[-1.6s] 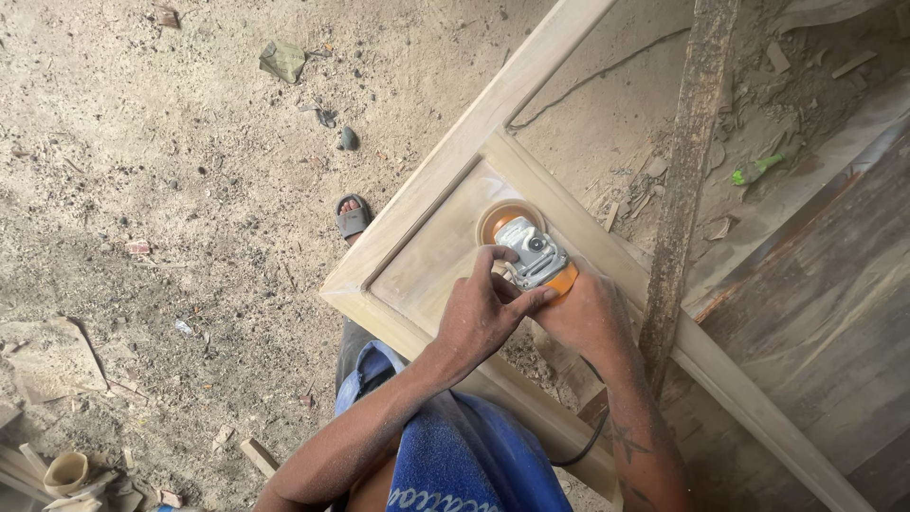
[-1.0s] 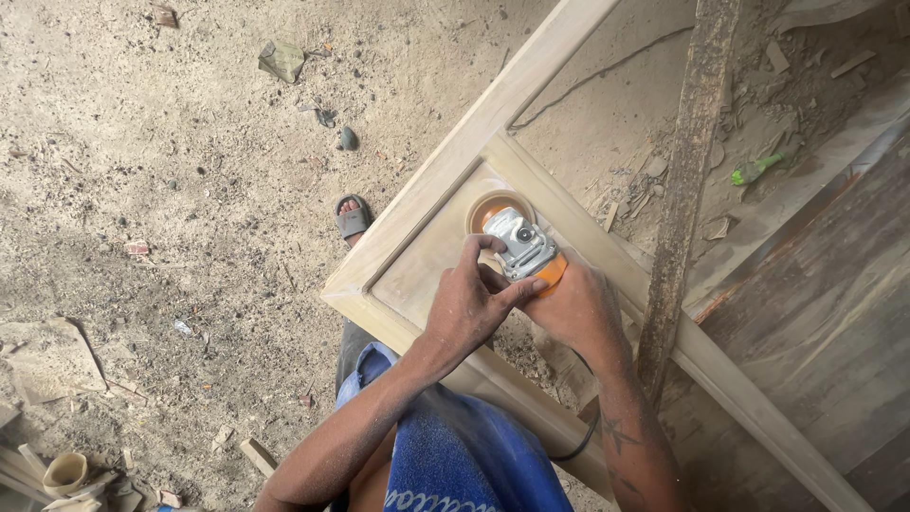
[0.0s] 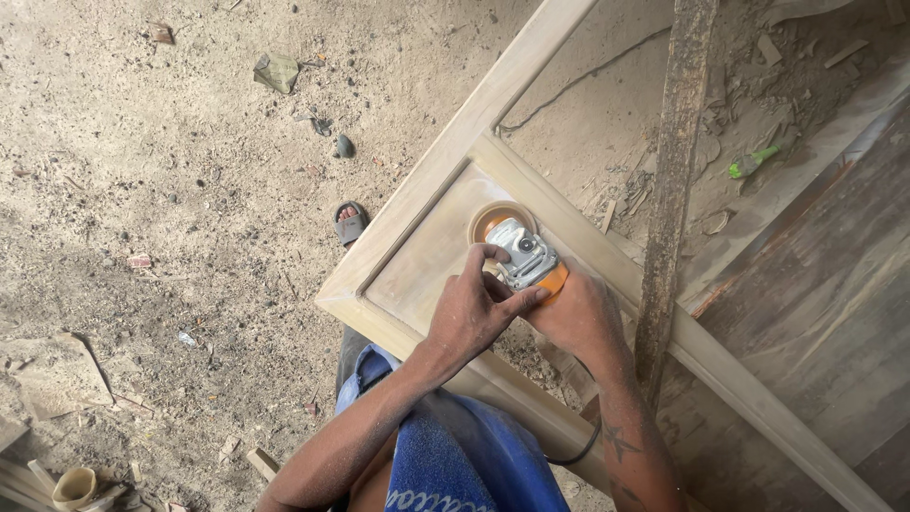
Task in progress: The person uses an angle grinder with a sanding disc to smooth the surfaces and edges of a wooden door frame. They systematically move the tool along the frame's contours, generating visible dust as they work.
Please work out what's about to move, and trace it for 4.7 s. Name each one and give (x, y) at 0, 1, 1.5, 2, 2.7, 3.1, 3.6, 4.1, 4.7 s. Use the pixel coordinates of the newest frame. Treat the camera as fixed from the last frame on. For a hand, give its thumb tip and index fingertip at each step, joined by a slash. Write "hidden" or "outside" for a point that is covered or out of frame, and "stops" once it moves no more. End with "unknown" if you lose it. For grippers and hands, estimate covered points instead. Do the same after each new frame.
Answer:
orange and silver angle grinder: (526, 256) (529, 258) (501, 247) (492, 273) (471, 304) (456, 329) (457, 337) (445, 329) (425, 319)
left hand: (538, 295)/(503, 263) (542, 296)/(504, 264) (512, 286)/(477, 254) (507, 310)/(474, 282) (481, 344)/(479, 334) (464, 371)/(461, 386) (467, 380)/(457, 395) (453, 372)/(449, 388) (435, 361)/(432, 374)
right hand: (513, 302)/(546, 280) (515, 305)/(545, 281) (495, 298)/(528, 274) (499, 314)/(527, 292) (476, 339)/(501, 319) (462, 366)/(486, 341) (459, 373)/(486, 349) (452, 364)/(476, 345) (427, 358)/(450, 331)

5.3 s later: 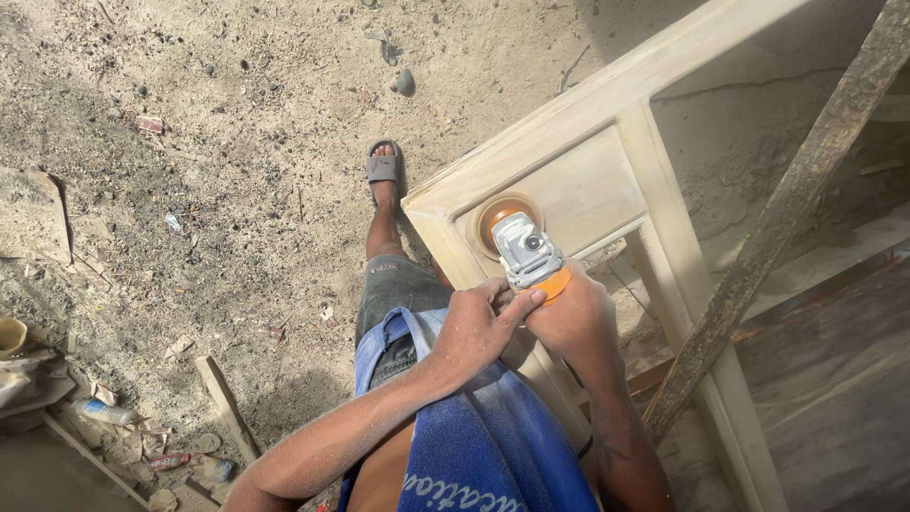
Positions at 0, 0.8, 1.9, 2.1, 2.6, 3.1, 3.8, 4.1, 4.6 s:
orange and silver angle grinder: (528, 253) (582, 222) (639, 232) (638, 220) (631, 210) (631, 252) (622, 247) (640, 238) (631, 245)
left hand: (539, 295)/(524, 301) (594, 264)/(569, 281) (652, 274)/(619, 280) (649, 261)/(617, 270) (641, 250)/(605, 266) (644, 294)/(606, 307) (632, 289)/(598, 302) (652, 279)/(611, 293) (640, 286)/(609, 302)
right hand: (516, 294)/(548, 277) (570, 263)/(598, 249) (615, 274)/(636, 264) (621, 262)/(642, 252) (616, 254)/(637, 245) (607, 293)/(635, 286) (600, 287)/(627, 279) (613, 278)/(639, 272) (604, 287)/(629, 279)

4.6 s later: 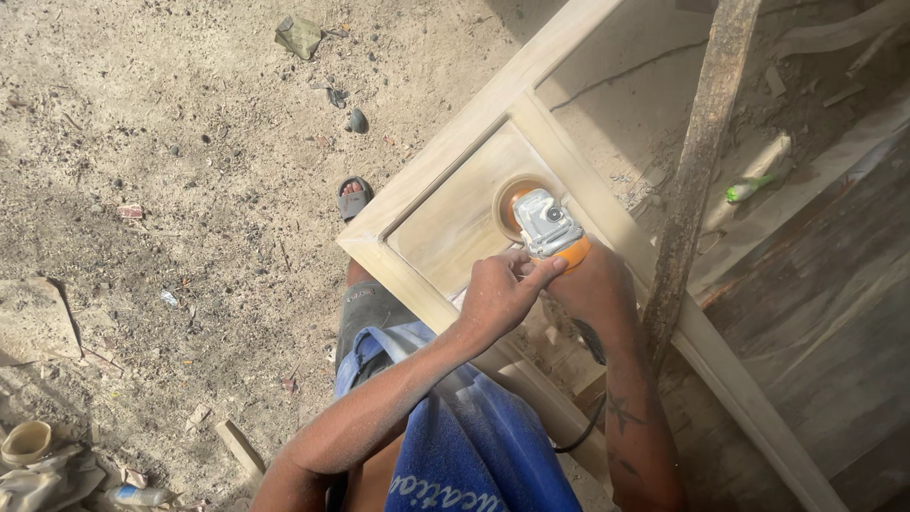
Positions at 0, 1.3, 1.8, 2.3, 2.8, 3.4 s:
orange and silver angle grinder: (549, 226) (459, 282) (470, 259) (466, 264) (460, 258) (479, 246)
left hand: (560, 263)/(542, 285) (465, 318)/(469, 318) (478, 297)/(478, 300) (476, 304)/(473, 308) (468, 296)/(467, 303) (482, 316)/(467, 293)
right hand: (533, 272)/(560, 259) (460, 318)/(484, 303) (473, 296)/(494, 281) (462, 302)/(487, 285) (457, 299)/(479, 280) (470, 291)/(493, 271)

